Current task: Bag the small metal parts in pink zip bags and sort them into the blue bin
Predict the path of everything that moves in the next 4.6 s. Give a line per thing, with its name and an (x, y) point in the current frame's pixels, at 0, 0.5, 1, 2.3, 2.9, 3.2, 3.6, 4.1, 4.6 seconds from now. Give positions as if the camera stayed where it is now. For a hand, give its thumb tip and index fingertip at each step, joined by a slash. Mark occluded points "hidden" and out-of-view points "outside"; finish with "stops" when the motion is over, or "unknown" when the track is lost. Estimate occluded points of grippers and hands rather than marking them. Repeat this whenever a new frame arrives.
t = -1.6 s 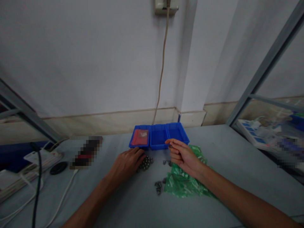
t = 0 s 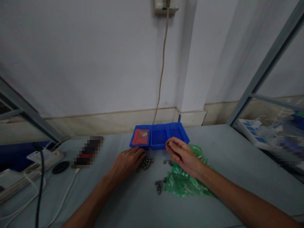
small cluster of metal nuts: (159, 186) (159, 186) (159, 186) (159, 186) (158, 185) (156, 175) (156, 174) hidden hidden
left hand: (145, 155)/(144, 155) (145, 155)/(144, 155) (144, 155)/(144, 155) (157, 183)/(162, 177) (161, 189)/(166, 182) (158, 176)/(160, 175) (159, 174)/(160, 174) (159, 173)/(162, 173) (159, 175)/(162, 173)
right hand: (169, 143)/(168, 145) (170, 140)/(170, 146) (163, 153)/(163, 150) (167, 146)/(167, 141) (166, 147)/(165, 144) stops

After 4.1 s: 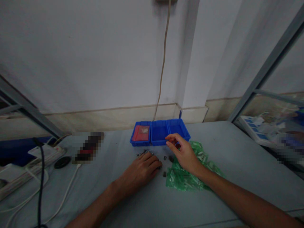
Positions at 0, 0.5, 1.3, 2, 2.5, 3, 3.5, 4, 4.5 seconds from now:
left hand: (160, 169)/(162, 169) (159, 170)/(163, 168) (158, 168)/(161, 165) (158, 168)/(162, 162) (165, 178)/(167, 172) (167, 175)/(166, 173) (165, 174)/(162, 172) (161, 169)/(166, 166) (163, 166)/(162, 167)

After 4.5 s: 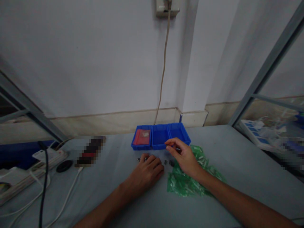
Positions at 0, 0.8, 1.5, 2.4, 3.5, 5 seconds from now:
left hand: (163, 170)/(162, 171) (157, 164)/(160, 161) (164, 170)/(169, 168) (165, 171)/(173, 165) (162, 167)/(169, 165) (165, 169)/(165, 168)
right hand: (167, 147)/(165, 145) (168, 145)/(166, 144) (170, 142)/(168, 143) stops

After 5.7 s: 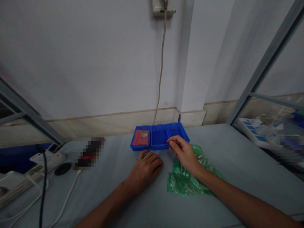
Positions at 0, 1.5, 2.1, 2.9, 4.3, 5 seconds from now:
pile of metal nuts: (146, 160) (153, 165) stops

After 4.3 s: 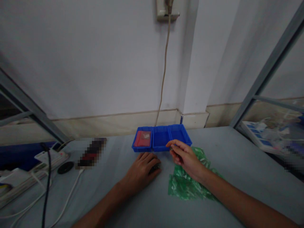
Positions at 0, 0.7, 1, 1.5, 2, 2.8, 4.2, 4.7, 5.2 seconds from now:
left hand: (159, 171)/(161, 165) (159, 170)/(161, 165) (159, 169)/(161, 166) (159, 170)/(162, 164) (159, 170)/(162, 165) (159, 170)/(159, 156) (159, 170)/(159, 160) stops
right hand: (170, 145)/(167, 147) (170, 148)/(168, 145) (169, 147)/(168, 145) (172, 142)/(170, 143) (168, 152)/(167, 149) (169, 148)/(166, 143) (164, 164)/(162, 163) (166, 146)/(172, 156) (167, 142)/(170, 145)

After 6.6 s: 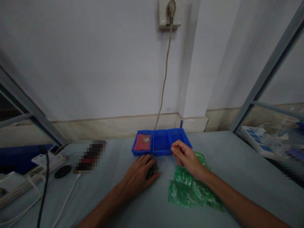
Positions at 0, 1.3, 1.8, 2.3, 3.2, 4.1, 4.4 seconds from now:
right hand: (172, 147)/(173, 151) (169, 170)/(177, 173) (170, 169)/(168, 164) (172, 149)/(176, 157) (172, 146)/(175, 150) (171, 147)/(170, 155) (171, 146)/(172, 155)

